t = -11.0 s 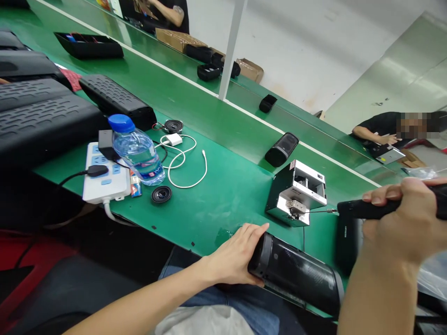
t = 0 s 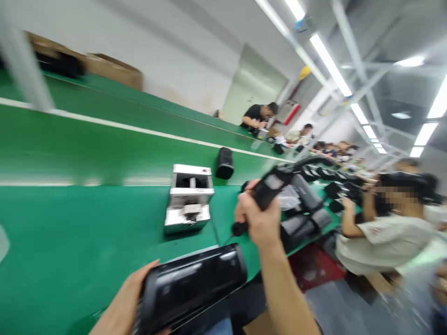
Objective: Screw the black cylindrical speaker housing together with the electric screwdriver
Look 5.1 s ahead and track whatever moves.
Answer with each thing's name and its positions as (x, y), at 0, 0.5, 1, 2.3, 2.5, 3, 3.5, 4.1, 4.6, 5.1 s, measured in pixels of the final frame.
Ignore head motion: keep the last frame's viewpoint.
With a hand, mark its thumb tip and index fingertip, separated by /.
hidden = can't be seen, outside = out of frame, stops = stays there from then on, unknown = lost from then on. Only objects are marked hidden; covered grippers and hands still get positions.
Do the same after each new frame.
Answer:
black electric screwdriver: (264, 195) (257, 206) (278, 204) (278, 185) (296, 201) (275, 195) (251, 189) (237, 162) (293, 183) (305, 196)
black cylindrical speaker housing: (192, 287) (195, 285) (198, 284) (208, 279) (206, 280) (208, 281) (211, 279) (211, 278) (193, 287) (206, 282)
right hand: (243, 194)/(252, 191) (234, 208)/(243, 206) (249, 202)/(257, 192) (255, 178)/(269, 170) (283, 186)/(296, 178) unknown

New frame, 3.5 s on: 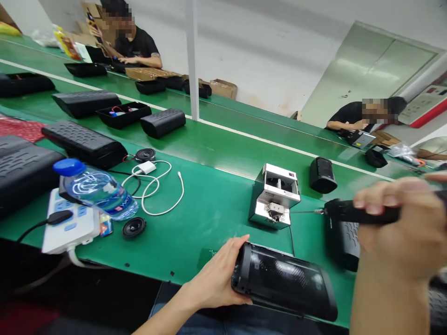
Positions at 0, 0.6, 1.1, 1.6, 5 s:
black electric screwdriver: (391, 210) (360, 171) outside outside hidden
black cylindrical speaker housing: (284, 281) (284, 280) (265, 276) (277, 279) (281, 279)
left hand: (246, 309)/(249, 238) (244, 305)/(249, 237) (240, 277)/(243, 236) (236, 290)/(245, 237) (243, 306)/(246, 235)
right hand: (374, 187)/(409, 180) (314, 168)/(328, 167) (419, 207)/(435, 203) outside unknown

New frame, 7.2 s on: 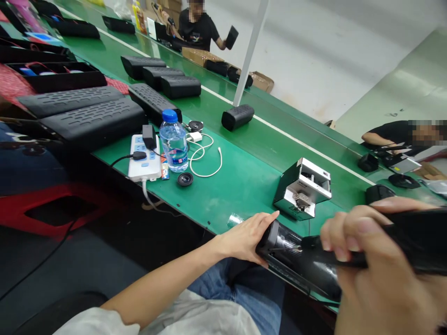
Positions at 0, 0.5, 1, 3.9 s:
black electric screwdriver: hidden (352, 250) outside outside
black cylindrical speaker housing: (300, 261) (292, 257) hidden (299, 257)
left hand: (268, 273)/(277, 213) (266, 260)/(276, 212) unknown

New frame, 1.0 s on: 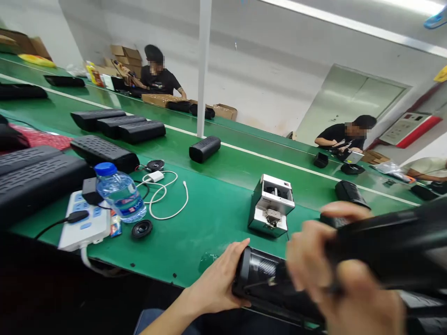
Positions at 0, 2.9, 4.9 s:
black electric screwdriver: (374, 253) (360, 207) hidden
right hand: (325, 247)/(321, 213) (336, 181)/(355, 184) unknown

